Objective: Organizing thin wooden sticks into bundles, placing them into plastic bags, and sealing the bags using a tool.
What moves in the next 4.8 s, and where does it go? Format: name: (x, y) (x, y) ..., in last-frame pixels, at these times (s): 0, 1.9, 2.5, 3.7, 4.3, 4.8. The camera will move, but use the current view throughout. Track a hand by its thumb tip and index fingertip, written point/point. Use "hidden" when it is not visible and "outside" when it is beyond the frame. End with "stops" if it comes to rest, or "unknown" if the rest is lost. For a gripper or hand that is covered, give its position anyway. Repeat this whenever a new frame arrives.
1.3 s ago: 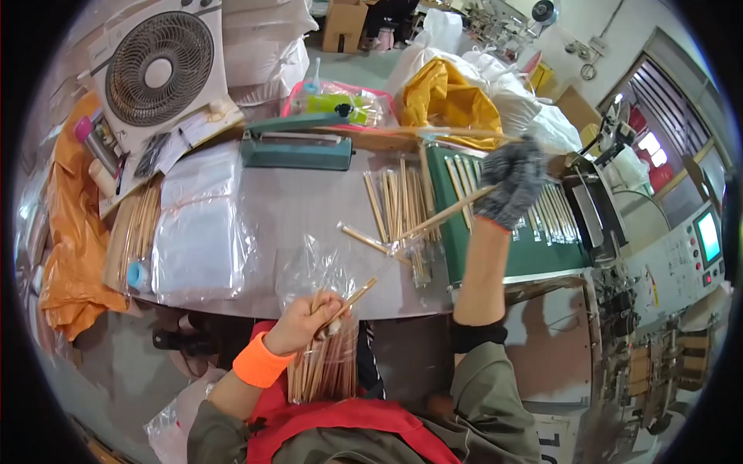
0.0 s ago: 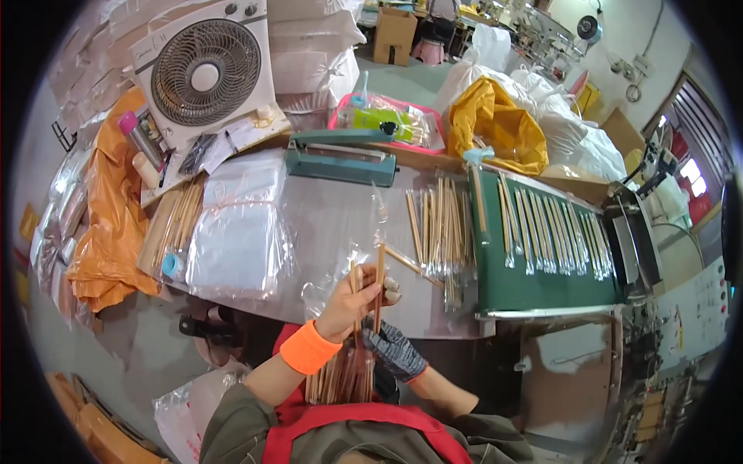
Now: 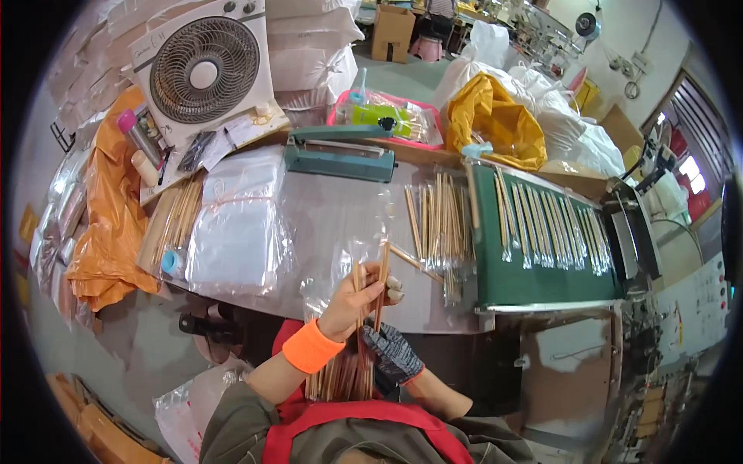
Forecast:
clear bag of wooden sticks: (341, 371) (341, 371) (341, 371) (342, 353) (329, 355) (331, 276)
wrapped pair of chopsticks: (382, 282) (587, 400) hidden hidden hidden hidden
left hand: (381, 280)/(387, 267) (448, 374)/(444, 377) (468, 352)/(468, 354) (302, 357)/(300, 337) (297, 381)/(300, 380) (262, 269)/(266, 264)
right hand: (364, 337)/(357, 327) (593, 426)/(593, 423) (566, 441)/(576, 432) (403, 356)/(398, 343) (362, 388)/(360, 385) (401, 276)/(391, 267)

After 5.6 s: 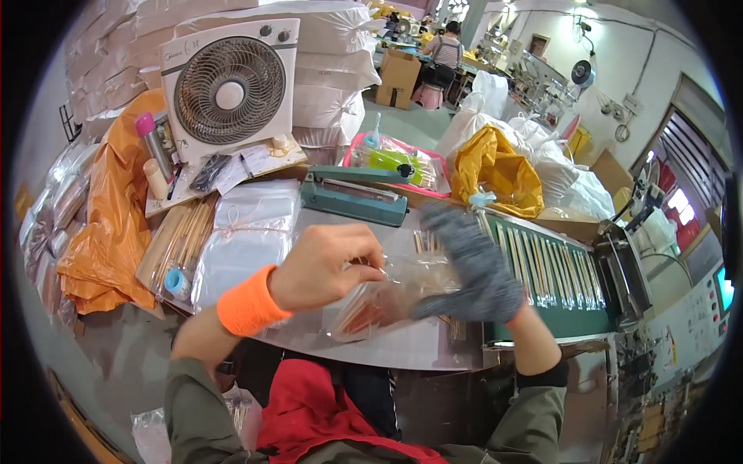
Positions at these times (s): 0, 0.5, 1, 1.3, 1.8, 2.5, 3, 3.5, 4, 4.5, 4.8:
clear bag of wooden sticks: (381, 302) (364, 278) (346, 251) (366, 248) (335, 277) (237, 437) hidden hidden hidden hidden hidden
teal heat sealer: (354, 200) (355, 195) (349, 195) (371, 188) (359, 196) stops
bundle of wrapped wooden sticks: (455, 261) (455, 261) (455, 261) (455, 261) (455, 261) (455, 261) (448, 256) (449, 266) (435, 267) (440, 267) (430, 268)
left hand: (372, 278)/(370, 273) (355, 255)/(356, 254) (329, 224)/(321, 211) (274, 413)/(269, 396) (257, 448)/(230, 426) outside (190, 237)/(185, 232) (197, 236)/(193, 237) (187, 231)/(186, 231) (195, 234)/(190, 228) (186, 247)/(184, 235)
right hand: (425, 278)/(430, 236) (398, 179)/(400, 168) (395, 187)/(395, 180) (415, 199)/(415, 183) (354, 253)/(354, 240) (249, 438)/(232, 426) (429, 288)/(440, 273) (400, 279)/(414, 259) (387, 244)/(385, 242) (460, 157)/(471, 148) (444, 240)/(469, 225)

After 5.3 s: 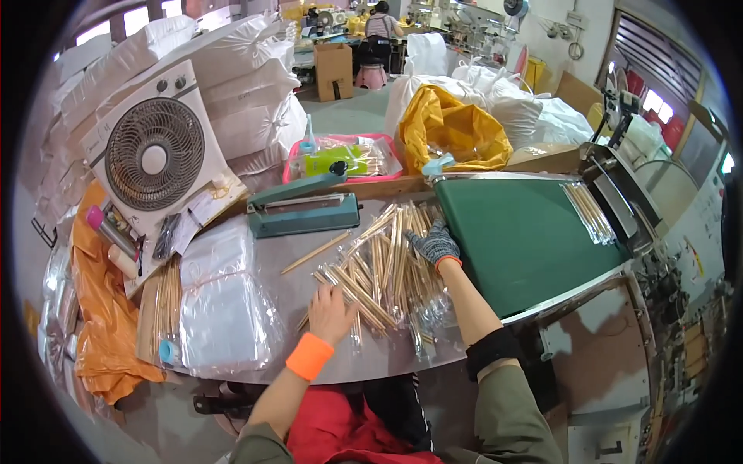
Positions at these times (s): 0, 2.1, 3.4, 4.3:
bundle of wrapped wooden sticks: (389, 267) (348, 282) (348, 417) (297, 264)
left hand: (352, 301)/(338, 283) (313, 270)/(299, 264) (353, 425)/(337, 395) (300, 237)/(304, 240)
right hand: (404, 234)/(437, 223) (397, 230)/(404, 232) (355, 419)/(360, 391) (305, 234)/(305, 232)

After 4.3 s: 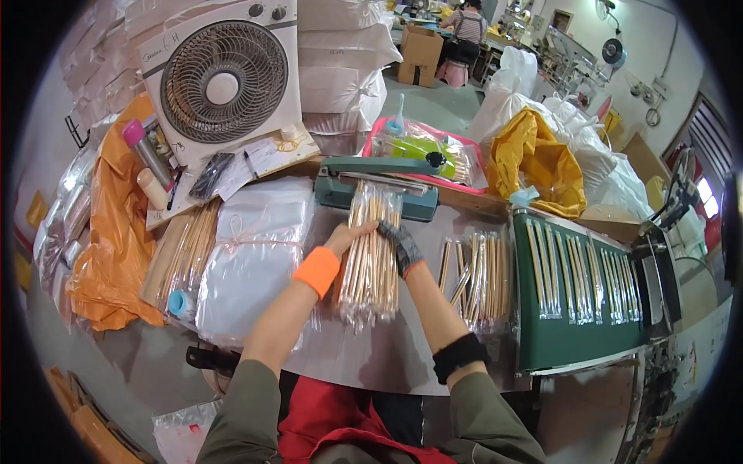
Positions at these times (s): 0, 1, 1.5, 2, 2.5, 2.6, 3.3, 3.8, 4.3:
bundle of wrapped wooden sticks: (371, 255) (358, 432) (364, 429) (354, 429) (352, 406) (343, 400) (342, 349) (400, 358) (366, 325)
clear plastic bag: hidden (244, 300) (257, 295) (296, 319) (371, 344) (361, 352) (340, 350) (409, 344) (363, 312)
left hand: (375, 224)/(374, 226) (378, 413)/(369, 378) (254, 317)/(251, 313) (328, 366)/(329, 368) (318, 412)/(313, 398) (314, 400)/(311, 388) (243, 304)/(250, 280) (318, 310)/(325, 307) (372, 315)/(351, 280)
right hand: (381, 222)/(377, 218) (363, 407)/(359, 357) (380, 397)/(371, 382) (339, 379)/(332, 363) (368, 431)/(387, 406) (372, 431)/(387, 403) (410, 359)/(419, 350) (510, 305)/(510, 287) (373, 269)/(374, 258)

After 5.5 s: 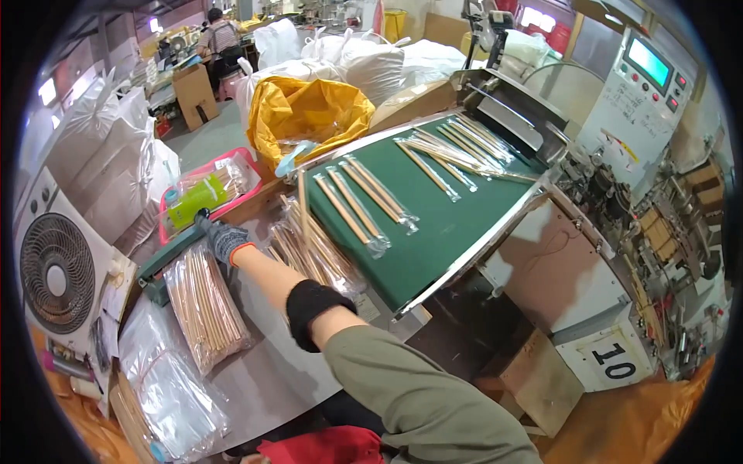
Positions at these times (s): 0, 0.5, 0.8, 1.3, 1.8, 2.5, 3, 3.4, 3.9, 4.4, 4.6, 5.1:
teal heat sealer: (174, 258) (172, 269) (172, 269) (172, 269) (162, 274) (168, 277) (171, 268) (166, 277) stops
wrapped pair of chopsticks: (499, 174) (462, 184) (468, 211) (355, 197) (130, 217) (149, 232) (165, 238) (197, 340) (313, 409) (568, 265) hidden hidden
wrapped pair of chopsticks: (447, 154) (447, 154) (367, 218) (179, 354) (186, 292) (197, 292) (246, 318) (237, 323) stops
left hand: outside/(263, 460) (299, 348)/(302, 341) (323, 256)/(326, 223) (210, 359)/(212, 358) (195, 275)/(209, 272) (198, 279)/(206, 278) (243, 293)/(233, 291) (216, 331)/(227, 327) (328, 415)/(336, 423) (394, 411)/(400, 412) (371, 395)/(376, 395) (276, 380)/(245, 357)
right hand: (206, 237)/(206, 228) (457, 186)/(457, 178) (442, 217)/(436, 209) (406, 204)/(402, 203) (172, 218)/(174, 205) (185, 236)/(182, 221) (196, 235)/(194, 219) (271, 374)/(272, 371) (362, 393)/(347, 388) (593, 261)/(593, 255) (623, 265)/(625, 258) (305, 295)/(312, 305)

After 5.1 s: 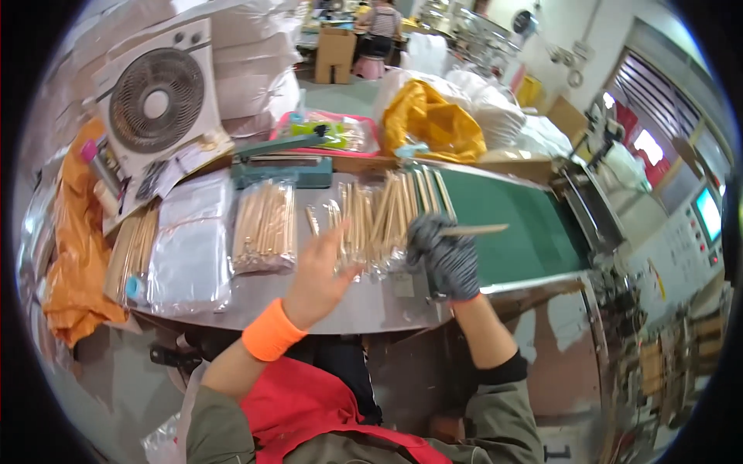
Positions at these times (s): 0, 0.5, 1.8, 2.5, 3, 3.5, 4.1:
bundle of wrapped wooden sticks: (377, 220) (362, 220) (373, 229) (360, 228) (307, 366) (312, 383) (299, 376)
left hand: (357, 268)/(351, 237) (195, 348)/(167, 334) (215, 239)/(216, 230) (345, 201)/(346, 210) (307, 362)/(275, 321) (327, 355)/(299, 334) (208, 277)/(208, 280)
right hand: (426, 224)/(424, 235) (337, 222)/(338, 203) (367, 218)/(388, 199) (376, 189)/(382, 201) (329, 355)/(334, 337) (294, 344)/(287, 314) (305, 325)/(297, 320)

